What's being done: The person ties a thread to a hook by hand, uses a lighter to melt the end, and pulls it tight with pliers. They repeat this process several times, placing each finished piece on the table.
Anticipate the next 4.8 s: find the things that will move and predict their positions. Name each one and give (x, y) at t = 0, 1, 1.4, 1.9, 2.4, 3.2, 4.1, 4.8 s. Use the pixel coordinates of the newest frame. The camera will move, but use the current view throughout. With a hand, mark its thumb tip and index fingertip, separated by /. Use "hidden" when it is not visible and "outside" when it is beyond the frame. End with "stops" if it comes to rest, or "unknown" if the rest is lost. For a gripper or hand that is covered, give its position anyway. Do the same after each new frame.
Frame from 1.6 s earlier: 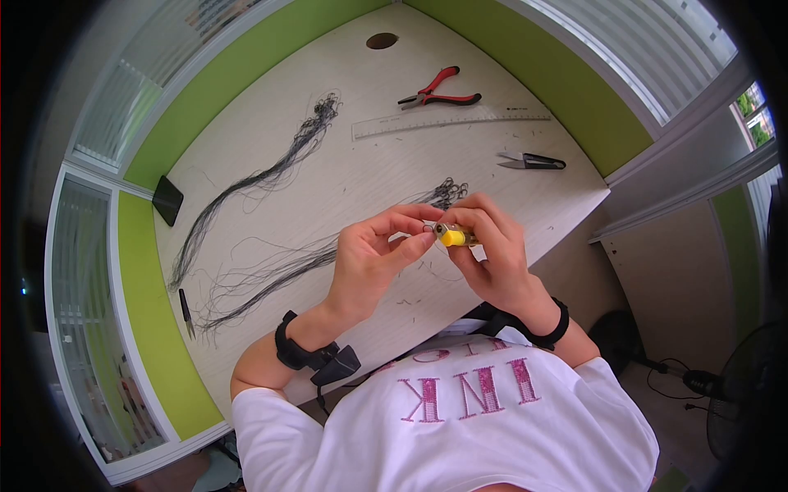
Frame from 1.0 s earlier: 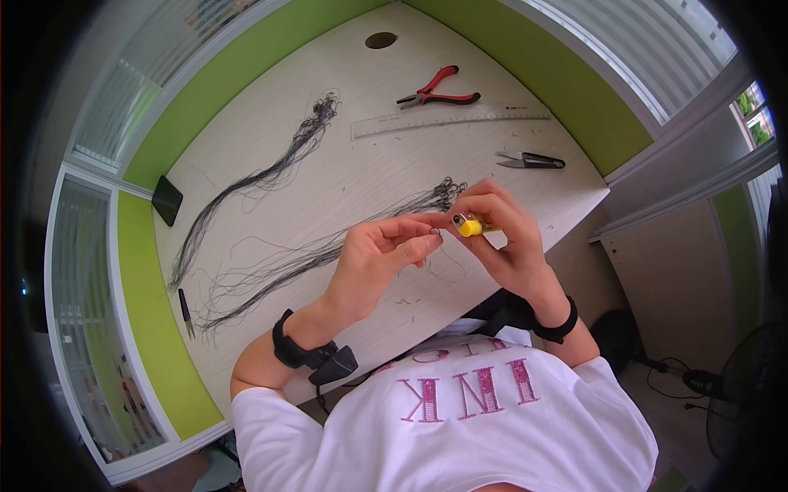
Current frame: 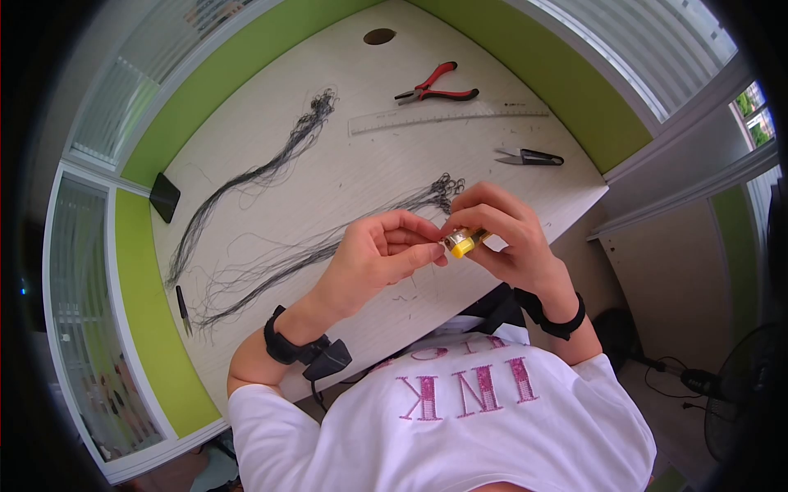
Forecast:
yellow lighter: (465, 241) (470, 231) (467, 232) (502, 183) (468, 182) (489, 156) (290, 96) (282, 121)
fishing hook with black thread: (441, 245) (437, 237) (436, 237) (475, 191) (447, 186) hidden hidden hidden
left hand: (436, 249)/(441, 238) (424, 245)/(426, 237) (423, 245)/(423, 240) (415, 241)/(416, 243) (214, 295)/(215, 297) (205, 285)/(204, 280) (302, 282)/(304, 284) (303, 282)/(303, 283)
right hand: (462, 244)/(456, 227) (458, 243)/(448, 226) (456, 243)/(447, 229) (485, 194)/(481, 193) (462, 188)/(463, 179) (465, 166)/(473, 167) (293, 103)/(294, 96) (291, 130)/(292, 118)

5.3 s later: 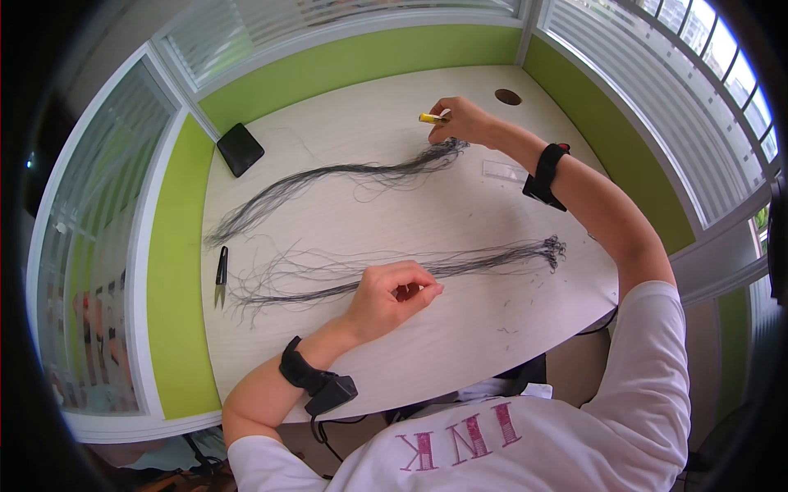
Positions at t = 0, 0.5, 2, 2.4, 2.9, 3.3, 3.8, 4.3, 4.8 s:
yellow lighter: (433, 118) (458, 114) (450, 109) (451, 115) (440, 121) (448, 118) (468, 83) (710, 96) (718, 97)
bundle of black threads with hooks: (341, 169) (341, 169) (341, 169) (341, 169) (341, 169) (341, 169) (341, 169) (341, 169) (391, 178)
fishing hook with black thread: hidden hidden hidden hidden hidden hidden (443, 102) (678, 60) (682, 69)
left hand: (434, 289)/(433, 291) (436, 290)/(434, 292) (436, 290)/(434, 290) (436, 290)/(434, 290) (437, 291)/(434, 293) (437, 291)/(434, 293) (435, 291)/(434, 291) (425, 276)/(427, 277) (407, 192)/(410, 177)
right hand: (432, 139)/(432, 122) (458, 131)/(461, 115) (444, 127)/(444, 124) (447, 132)/(456, 131) (441, 145)/(452, 129) (448, 140)/(451, 133) (449, 103)/(453, 106) (682, 70)/(676, 62) (698, 85)/(685, 70)

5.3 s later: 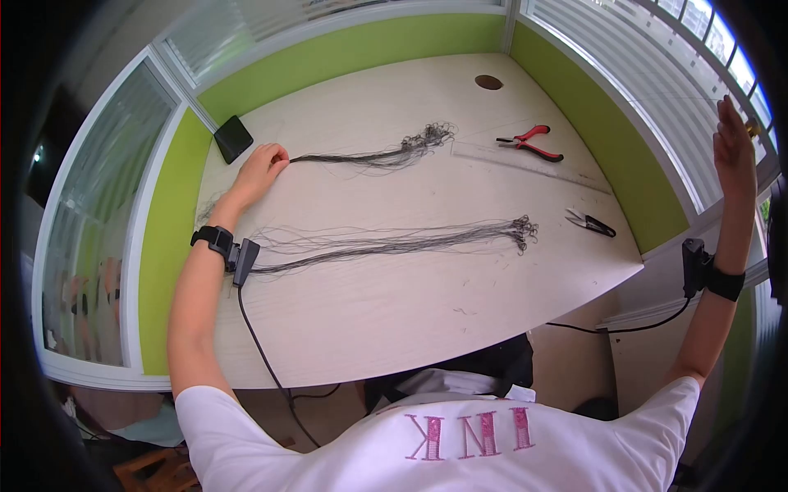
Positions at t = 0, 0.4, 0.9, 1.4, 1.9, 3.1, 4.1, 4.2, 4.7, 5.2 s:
yellow lighter: (750, 130) (713, 167) (551, 269) (500, 264) (482, 263) (491, 255) (486, 257) (486, 260) (487, 266) (484, 274)
fishing hook with black thread: (724, 98) (679, 139) (509, 250) (454, 250) (433, 249) (448, 270) (446, 267) (441, 271) (443, 271) (436, 271)

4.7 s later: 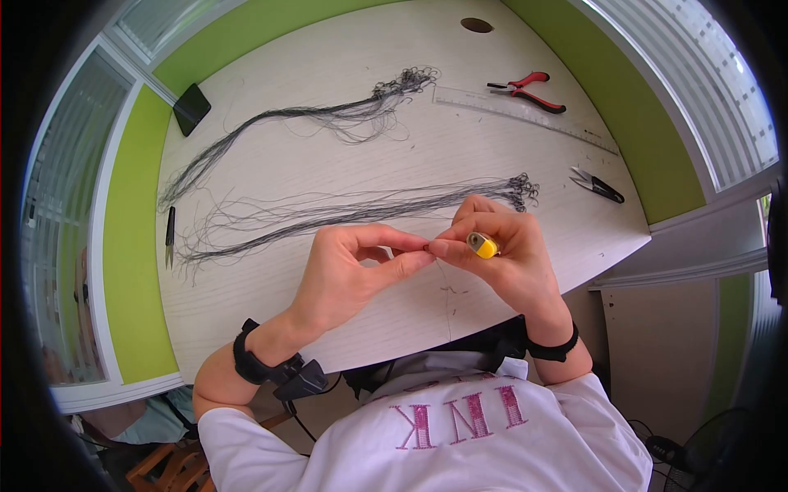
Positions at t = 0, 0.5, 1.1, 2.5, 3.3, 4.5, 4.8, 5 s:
yellow lighter: (484, 246) (480, 257) (493, 250) (507, 245) stops
black thread snips: (598, 186) (598, 186) (598, 186) (508, 255) (490, 252) (483, 249) (451, 268) (447, 267)
left hand: (422, 260)/(426, 248) (415, 255)/(421, 248) (417, 255)/(416, 249) (426, 267)/(427, 259) (429, 275)/(432, 262) (415, 256)/(423, 249) stops
right hand: (436, 252)/(442, 245) (431, 255)/(433, 240) (472, 258)/(483, 234) (503, 279)/(486, 260) (448, 263)/(448, 255) (471, 255)/(453, 261) (455, 272)/(435, 280) (452, 269)/(434, 291)

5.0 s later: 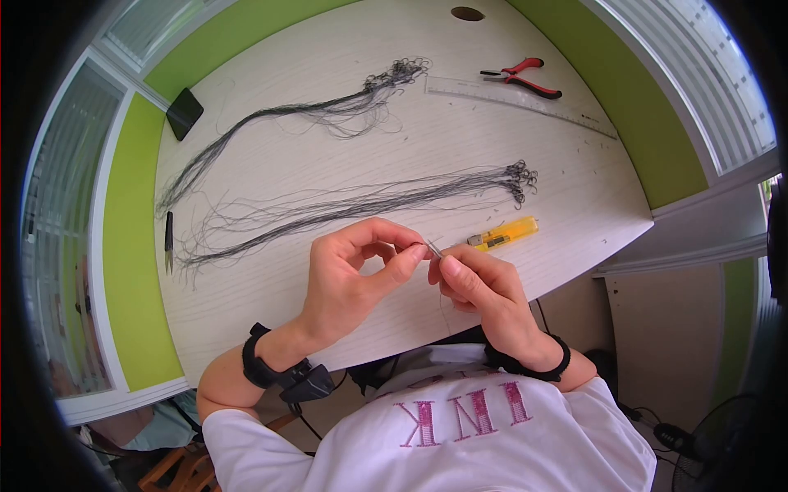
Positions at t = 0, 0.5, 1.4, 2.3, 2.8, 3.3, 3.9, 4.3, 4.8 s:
black thread snips: (445, 260) (445, 259) (442, 262) (439, 264) (441, 265) (448, 270) (444, 278) stops
left hand: (413, 255)/(418, 245) (417, 254)/(423, 246) (418, 256)/(421, 246) (418, 260)/(419, 253) (418, 261)/(419, 252) (419, 269)/(423, 253) (419, 273)/(414, 266) stops
right hand: (449, 261)/(432, 284) (453, 254)/(440, 287) (453, 254)/(443, 292) (449, 257)/(443, 297) (452, 256)/(448, 297) (457, 255)/(453, 300) (454, 257)/(446, 305) stops

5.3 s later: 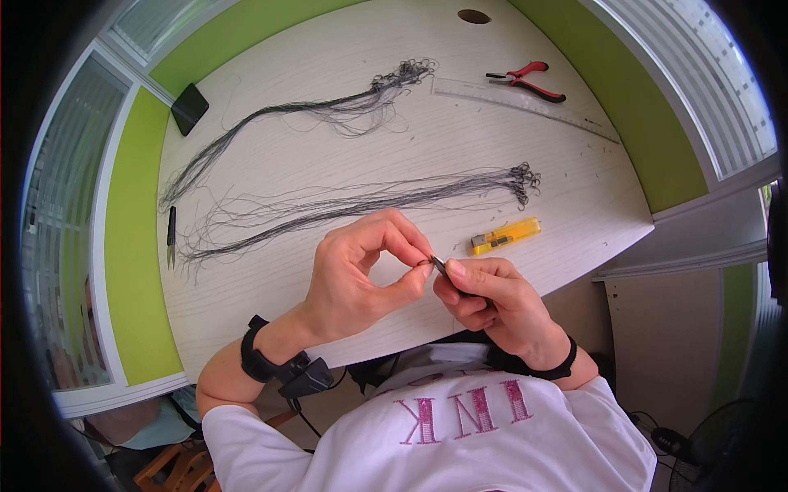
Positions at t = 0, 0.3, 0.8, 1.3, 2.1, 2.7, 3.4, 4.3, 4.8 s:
yellow lighter: (506, 236) (506, 236) (506, 236) (506, 236) (506, 236) (498, 239) (517, 230) (496, 232) (478, 215)
black thread snips: (447, 274) (447, 278) (446, 277) (447, 278) (595, 187) (601, 198) stops
fishing hook with black thread: (424, 263) (423, 263) (424, 267) (423, 264) (427, 249) (425, 254) (437, 257) (429, 244) (416, 233)
left hand: (423, 273)/(419, 270) (423, 274)/(415, 270) (416, 277)/(414, 274) (417, 276)/(415, 274) (427, 260)/(425, 253) (430, 261)/(418, 261) (431, 264)/(434, 256) (427, 253)/(429, 249) (416, 245)/(417, 238)
right hand: (458, 255)/(455, 303) (457, 256)/(458, 305) (454, 260)/(456, 309) (453, 260)/(454, 309) (584, 183)/(598, 172) (504, 256)/(487, 252) (446, 262)/(455, 253) (499, 252)/(502, 231) (477, 230)/(464, 218)

